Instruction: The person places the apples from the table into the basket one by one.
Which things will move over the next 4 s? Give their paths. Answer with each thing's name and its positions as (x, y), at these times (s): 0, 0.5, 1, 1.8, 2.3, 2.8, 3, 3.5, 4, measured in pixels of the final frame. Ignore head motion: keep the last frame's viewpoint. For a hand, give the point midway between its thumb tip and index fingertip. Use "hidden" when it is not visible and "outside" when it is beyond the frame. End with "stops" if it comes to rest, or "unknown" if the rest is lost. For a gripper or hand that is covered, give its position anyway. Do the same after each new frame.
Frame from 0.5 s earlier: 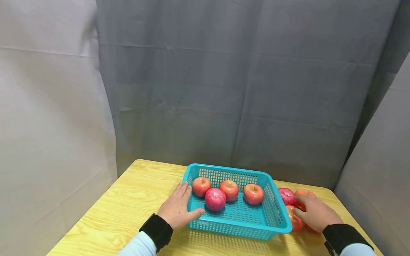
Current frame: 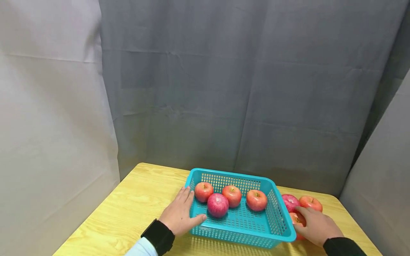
red-yellow apple: (297, 225) (295, 224) (296, 225) (303, 207) (277, 194) (262, 194) (258, 195) (252, 199) (246, 203)
right hand: (295, 214) (292, 218) (291, 220) (300, 202) (275, 189) (262, 189) (259, 191) (251, 194) (246, 197)

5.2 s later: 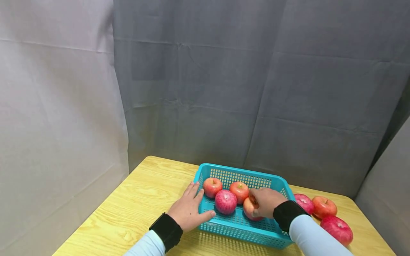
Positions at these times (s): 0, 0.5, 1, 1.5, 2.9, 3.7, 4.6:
right hand: (257, 206) (256, 207) (260, 201) (270, 198) (295, 195) (299, 198) (295, 201)

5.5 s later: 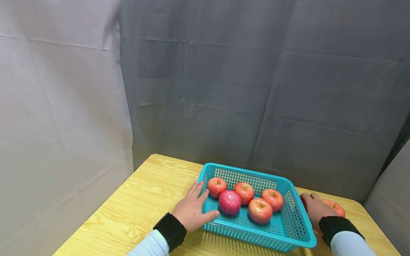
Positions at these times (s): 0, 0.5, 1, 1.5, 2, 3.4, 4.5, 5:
dark red apple: (306, 206) (308, 208) (309, 211) (313, 215) (320, 210) (297, 206) (284, 218) (281, 222)
right hand: (301, 203) (302, 208) (302, 210) (308, 210) (318, 208) (294, 204) (282, 214) (279, 218)

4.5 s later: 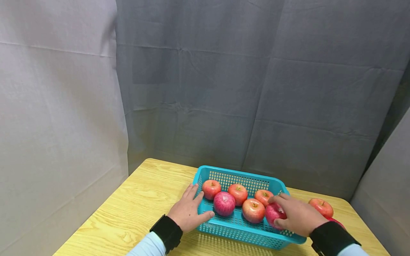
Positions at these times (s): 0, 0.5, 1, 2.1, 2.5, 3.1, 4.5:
dark red apple: (276, 215) (274, 220) (271, 222) (269, 224) (269, 225) (272, 227) (272, 227)
right hand: (274, 212) (271, 216) (269, 219) (268, 220) (269, 220) (275, 216) (310, 214)

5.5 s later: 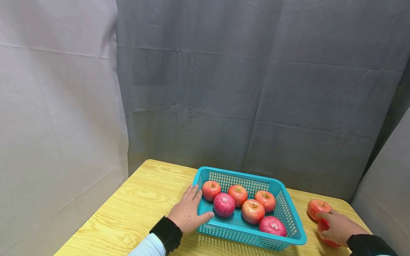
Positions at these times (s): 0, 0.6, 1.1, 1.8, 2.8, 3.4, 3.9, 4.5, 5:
large dark red apple: (331, 233) (331, 233) (331, 234) (328, 234) (320, 213) (304, 209) (288, 206) (265, 206) (252, 211)
right hand: (320, 226) (324, 229) (325, 229) (321, 228) (317, 210) (301, 205) (285, 203) (263, 203) (252, 206)

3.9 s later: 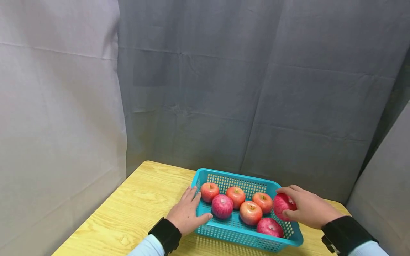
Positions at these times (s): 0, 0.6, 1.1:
large dark red apple: (286, 207) (263, 207) (251, 212)
right hand: (282, 204) (261, 204) (250, 207)

